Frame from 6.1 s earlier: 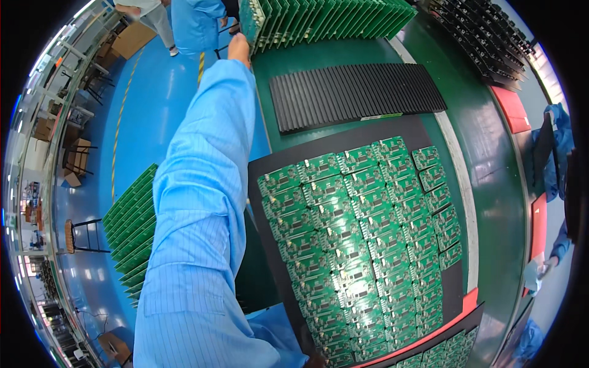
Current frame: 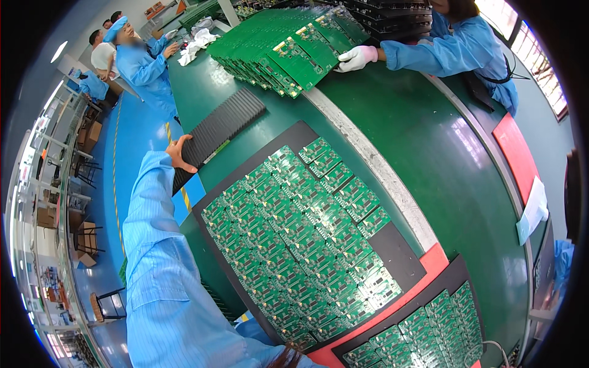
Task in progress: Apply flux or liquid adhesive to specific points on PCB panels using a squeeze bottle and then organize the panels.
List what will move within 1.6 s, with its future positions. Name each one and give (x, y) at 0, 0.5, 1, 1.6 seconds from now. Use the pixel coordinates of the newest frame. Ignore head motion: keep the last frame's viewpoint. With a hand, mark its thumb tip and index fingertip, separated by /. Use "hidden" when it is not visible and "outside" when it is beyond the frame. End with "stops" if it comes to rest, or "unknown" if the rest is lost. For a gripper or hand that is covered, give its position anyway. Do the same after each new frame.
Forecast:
empty black slotted rack: (217, 132) (207, 111) (208, 116) (208, 116)
left hand: (195, 170)/(190, 135) (217, 127)/(195, 121) (235, 65)/(252, 68) (282, 53)/(301, 60)

